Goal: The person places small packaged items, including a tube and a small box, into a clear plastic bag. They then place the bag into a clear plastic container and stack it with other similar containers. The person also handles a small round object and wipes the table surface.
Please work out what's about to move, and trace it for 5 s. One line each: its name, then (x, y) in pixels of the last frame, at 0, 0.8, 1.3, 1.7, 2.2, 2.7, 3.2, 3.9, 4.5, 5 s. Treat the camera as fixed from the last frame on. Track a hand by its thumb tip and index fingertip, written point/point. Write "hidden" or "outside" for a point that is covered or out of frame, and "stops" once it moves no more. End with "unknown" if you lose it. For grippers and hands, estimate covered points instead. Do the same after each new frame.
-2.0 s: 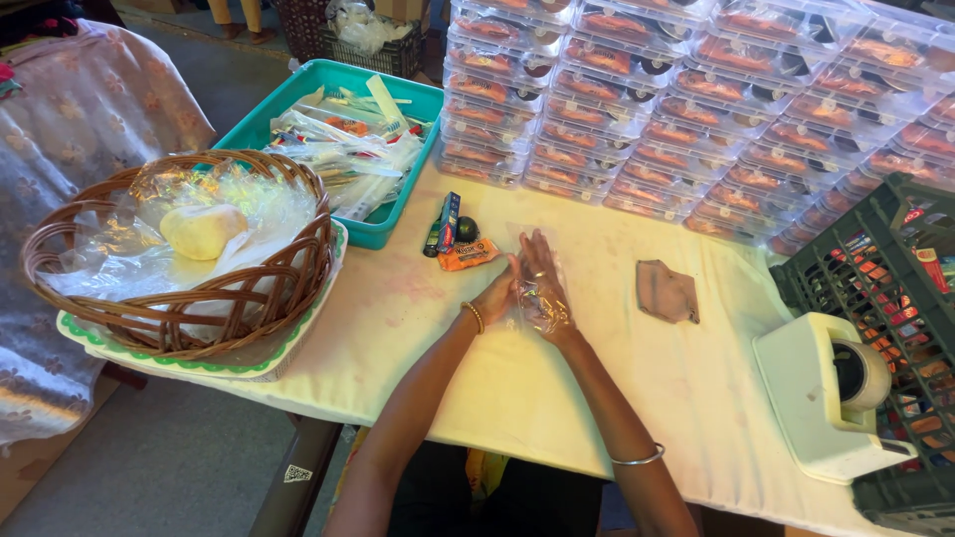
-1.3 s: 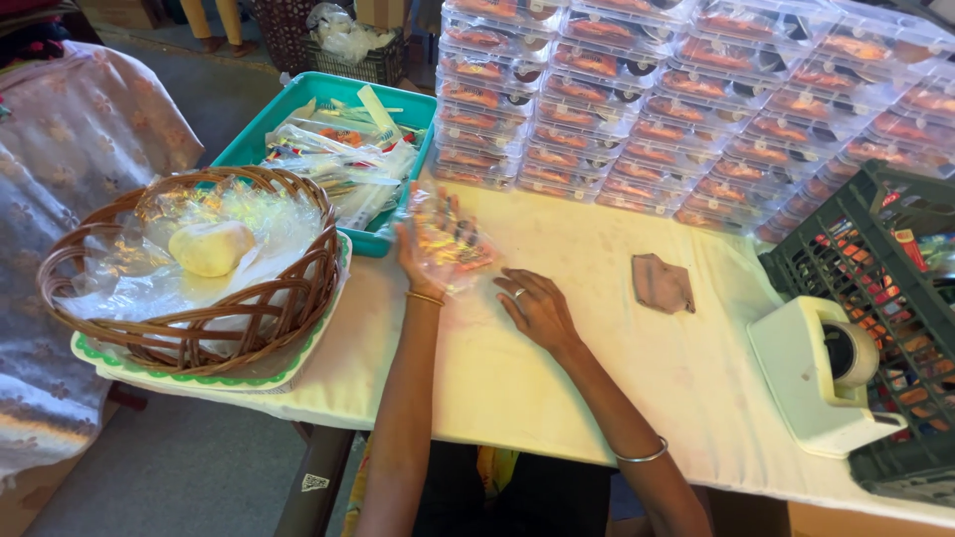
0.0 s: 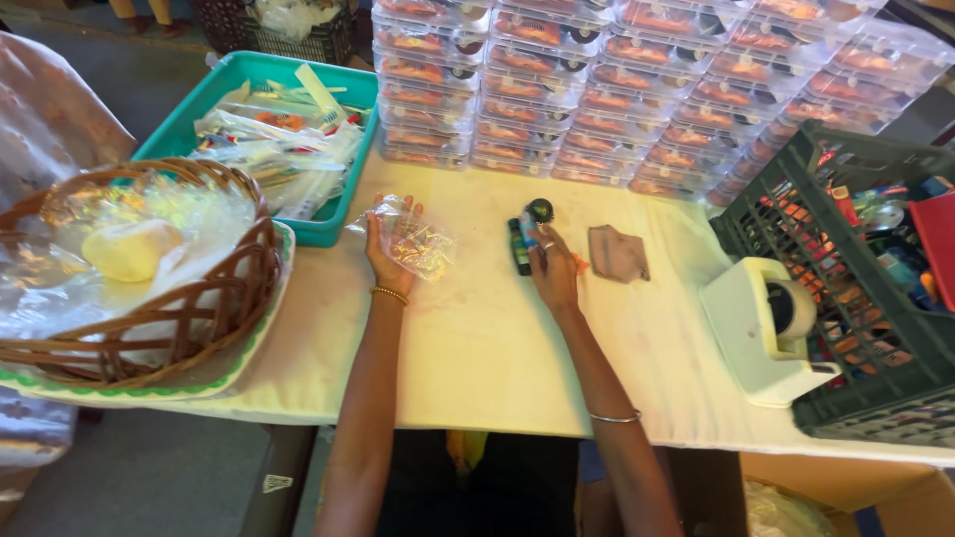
clear plastic bag: (409, 242) (426, 240) (430, 239) (468, 242) (488, 251) (482, 276) (485, 276) (491, 272) (482, 275) (455, 243)
small toothpaste box: (531, 236) (523, 216) (491, 251) (493, 236) (504, 236) (488, 248) (491, 246) (494, 245) (487, 250) (447, 216)
orange packet: (575, 265) (584, 296) stops
left hand: (367, 215)/(380, 193) (371, 229)/(393, 221) (373, 229)/(397, 216) (436, 225)/(430, 195) (380, 214)/(430, 188) (469, 258)/(457, 213) (469, 241)/(465, 230) (478, 260)/(469, 228) (466, 243)/(464, 235) (426, 218)/(427, 212)
right hand: (527, 248)/(526, 236) (543, 229)/(541, 211) (509, 257)/(509, 237) (504, 252)/(535, 219) (539, 260)/(536, 231) (510, 259)/(527, 238) (508, 258)/(531, 242) (510, 255)/(526, 240) (507, 264)/(522, 244) (509, 264)/(521, 247)

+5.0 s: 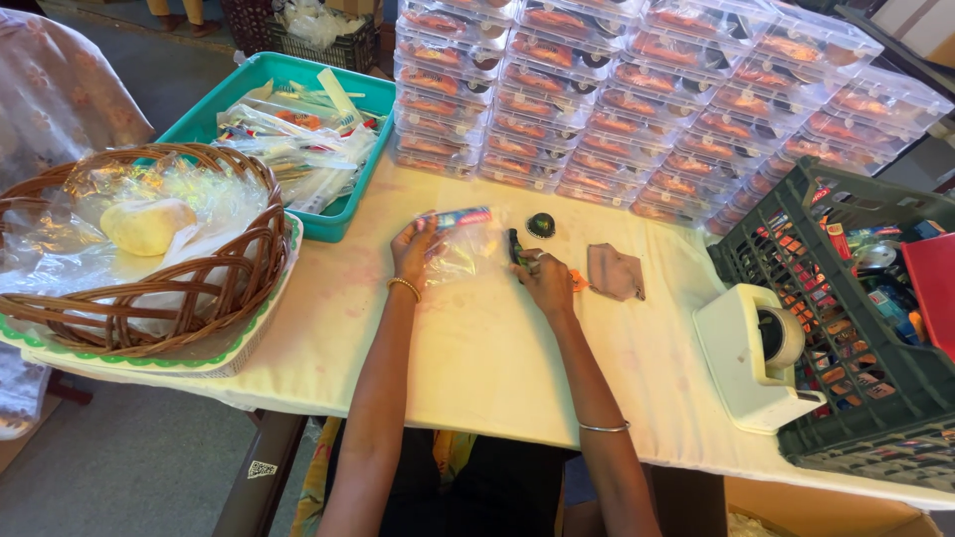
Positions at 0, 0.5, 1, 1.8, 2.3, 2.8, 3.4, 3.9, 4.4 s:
clear plastic bag: (460, 246) (477, 242) (481, 252) (482, 267) (479, 263) (476, 261) (462, 220) (446, 207) (446, 206)
small toothpaste box: (454, 218) (459, 217) (467, 226) (479, 236) (479, 232) (477, 233) (444, 203) (422, 198) (421, 197)
small dark green bottle: (516, 251) (527, 254) (570, 240) (502, 249) (493, 247) (476, 247) (448, 219) (434, 212) (433, 211)
orange packet: (576, 280) (576, 280) (576, 280) (576, 280) (576, 280) (576, 280) (561, 286) (542, 284) (536, 278)
left hand: (433, 219)/(434, 214) (433, 218)/(431, 228) (444, 222)/(444, 226) (465, 239)/(460, 235) (468, 244)/(456, 227) (465, 247)/(459, 230) (436, 226)/(430, 218) (423, 223)/(418, 218) (427, 225)/(421, 217)
right hand: (510, 269)/(524, 254) (526, 267)/(543, 243) (572, 237)/(579, 230) (532, 244)/(531, 243) (540, 246)/(537, 247) (522, 251)/(516, 254) (569, 271)/(590, 278) (548, 274)/(574, 264) (531, 281)/(550, 272)

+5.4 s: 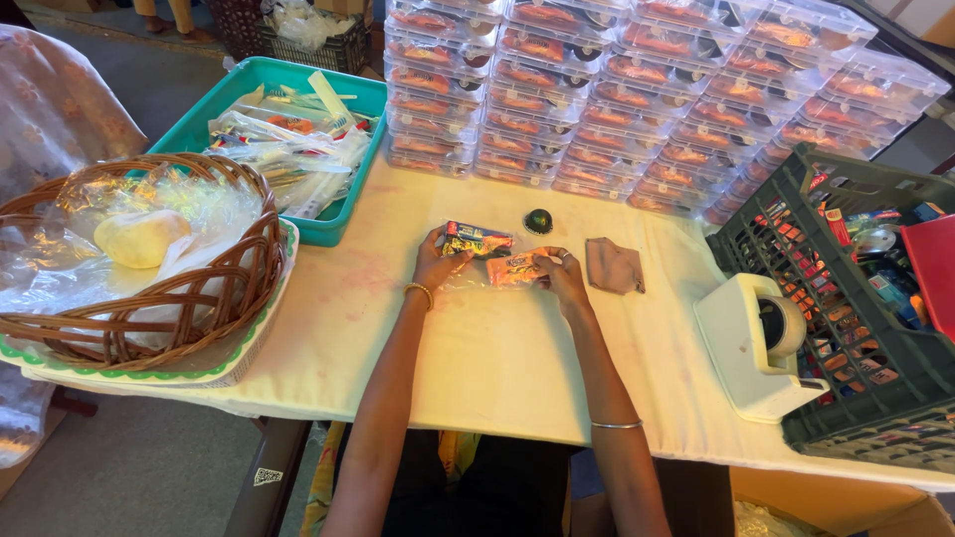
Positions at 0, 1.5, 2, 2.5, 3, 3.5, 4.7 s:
clear plastic bag: (477, 258) (474, 257) (472, 258) (510, 259) (514, 255) (514, 254) (502, 255)
small toothpaste box: (479, 234) (478, 240) (477, 243) (506, 251) (541, 260) (540, 258) (524, 262)
small dark green bottle: (476, 248) (469, 252) (467, 254) (491, 255) (521, 257) (519, 257) (505, 261)
orange packet: (516, 268) (454, 270) (452, 272) (471, 266) (495, 258) (494, 257) (481, 257)
left hand: (470, 252)/(455, 228) (525, 313)/(515, 254) (498, 294)/(501, 291) (514, 268)/(527, 257) (477, 224)/(481, 213) (482, 225)/(482, 218) (468, 234)/(468, 233)
right hand: (537, 255)/(538, 253) (544, 253)/(551, 239) (540, 275)/(540, 239) (529, 269)/(532, 236) (540, 249)/(551, 230) (563, 233)/(564, 228) (547, 244)/(543, 238)

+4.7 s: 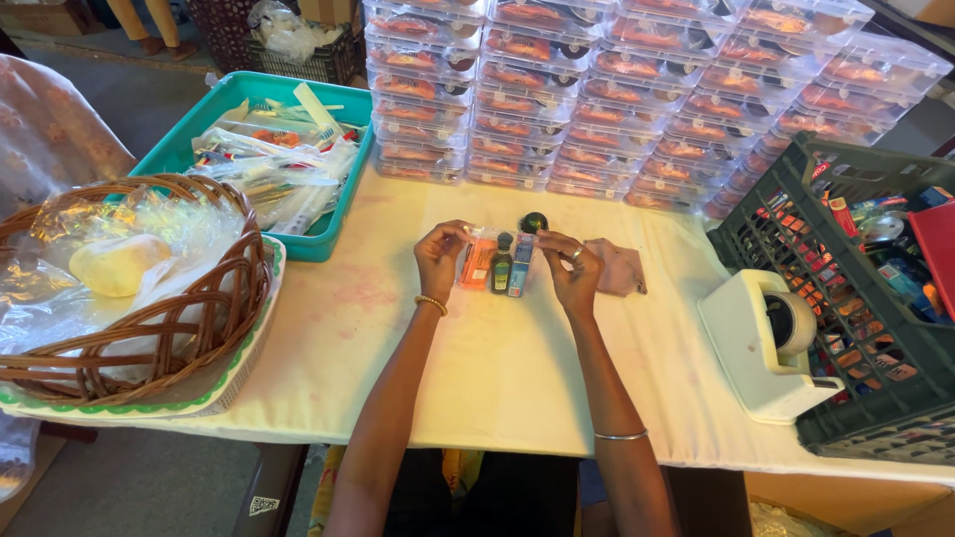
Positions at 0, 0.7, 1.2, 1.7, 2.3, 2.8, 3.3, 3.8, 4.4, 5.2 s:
clear plastic bag: (498, 258) (475, 255) (478, 255) (494, 257) (511, 239) (551, 247) (375, 232) stops
small toothpaste box: (521, 264) (498, 262) (502, 262) (514, 265) (535, 237) (573, 243) (403, 219) stops
small dark green bottle: (501, 264) (480, 259) (483, 261) (496, 262) (518, 235) (556, 242) (384, 222) stops
orange packet: (477, 261) (455, 256) (458, 259) (473, 255) (496, 231) (535, 240) (358, 227) stops
clear hinged plastic container: hidden hidden hidden hidden hidden hidden hidden hidden (725, 176) (457, 237)
left hand: (464, 238)/(464, 237) (455, 221)/(444, 220) (458, 229)/(464, 215) (462, 240)/(468, 231) (472, 261)/(477, 259) (452, 260)/(447, 268) (208, 307)/(219, 298) (187, 327)/(201, 315) (305, 276)/(312, 269) (434, 238)/(428, 212)
right hand: (544, 244)/(539, 238) (539, 251)/(530, 247) (543, 246)/(538, 242) (529, 265)/(542, 237) (548, 272)/(544, 265) (539, 278)/(537, 273) (704, 278)/(708, 275) (633, 394)/(659, 389) (733, 214)/(820, 174) (461, 266)/(484, 231)

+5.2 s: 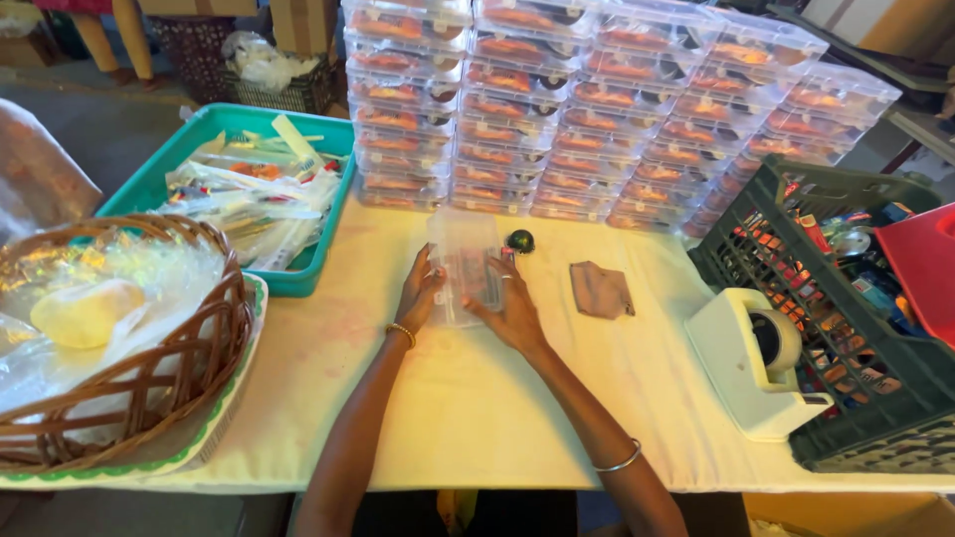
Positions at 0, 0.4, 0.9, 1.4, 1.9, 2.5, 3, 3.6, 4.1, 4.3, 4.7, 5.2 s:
clear plastic bag: (466, 295) (466, 295) (466, 295) (466, 295) (477, 298) (515, 293) (522, 293) (528, 290) (589, 257) (534, 275) (495, 307) (482, 316)
small toothpaste box: (488, 283) (488, 283) (488, 283) (488, 283) (493, 284) (522, 275) (528, 276) (531, 272) (603, 240) (537, 251) (493, 282) (482, 292)
small dark green bottle: (473, 286) (473, 286) (473, 286) (473, 286) (480, 292) (517, 287) (522, 287) (524, 281) (597, 250) (534, 262) (494, 293) (479, 305)
orange packet: (472, 272) (472, 272) (472, 272) (472, 272) (462, 304) (506, 302) (512, 304) (516, 298) (578, 260) (529, 282) (492, 317) (482, 327)
clear hinged plastic container: (464, 268) (452, 263) (452, 255) (427, 235) (420, 245) (442, 267) (444, 266) (442, 267) (465, 278) (484, 285) (491, 302) (487, 309)
left hand: (442, 270)/(434, 243) (451, 274)/(429, 231) (390, 251)/(411, 238) (390, 259)/(401, 229) (412, 271)/(397, 258) (409, 264)/(375, 248) (411, 273)/(400, 269) (392, 265)/(383, 258) (421, 290)/(414, 269) (444, 305)/(442, 289) (443, 293)/(444, 290) (461, 301)/(460, 277)
right hand: (470, 297)/(490, 263) (462, 298)/(478, 263) (554, 256)/(538, 251) (550, 267)/(509, 271) (471, 318)/(476, 309) (554, 292)/(576, 310) (542, 296)/(563, 317) (545, 286)/(546, 288) (623, 260)/(619, 263) (578, 262)/(575, 264) (530, 277)/(528, 282) (523, 287)/(527, 294)

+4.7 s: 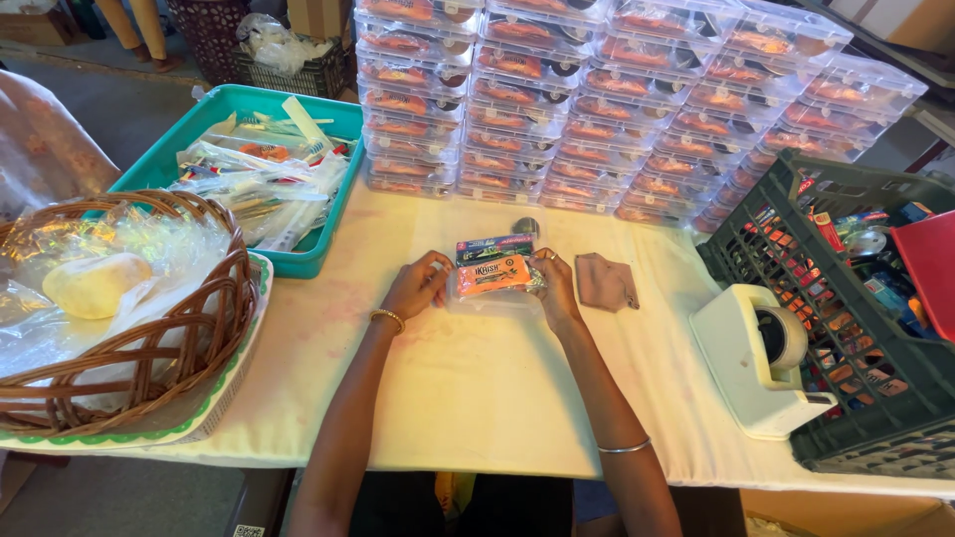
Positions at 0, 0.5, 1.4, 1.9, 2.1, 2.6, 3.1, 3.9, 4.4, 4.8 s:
clear plastic bag: (495, 267) (493, 276) (481, 283) (486, 289) (484, 289) (481, 286) (469, 279) (469, 282) stops
small toothpaste box: (494, 243) (492, 254) (483, 267) (490, 274) (486, 273) (475, 271) (467, 265) stops
small dark green bottle: (494, 254) (490, 266) (484, 283) (489, 286) (484, 286) (475, 283) (466, 277) (467, 282) (461, 282) (458, 282)
orange packet: (492, 276) (493, 287) (480, 300) (484, 302) (480, 301) (492, 305) (477, 294) hidden hidden hidden
small round dark tin: (525, 228) (525, 228) (525, 228) (525, 228) (525, 228) (525, 228) (525, 228) (574, 262) (509, 290) (509, 292)
left hand: (448, 275)/(449, 272) (466, 282)/(464, 258) (462, 301)/(468, 274) (464, 294)/(470, 270) (465, 295)/(470, 272) (515, 332)/(523, 285) (511, 327)/(507, 293) (506, 328)/(504, 297) (508, 322)/(499, 269) (506, 325)/(512, 283)
right hand: (535, 259)/(532, 264) (527, 270)/(531, 277) (499, 295)/(507, 272) (490, 304)/(502, 267) (491, 286)/(508, 283) (558, 254)/(564, 248) (544, 248)/(561, 232) (562, 268)/(578, 250) (526, 285)/(526, 282) (522, 272)/(535, 260)

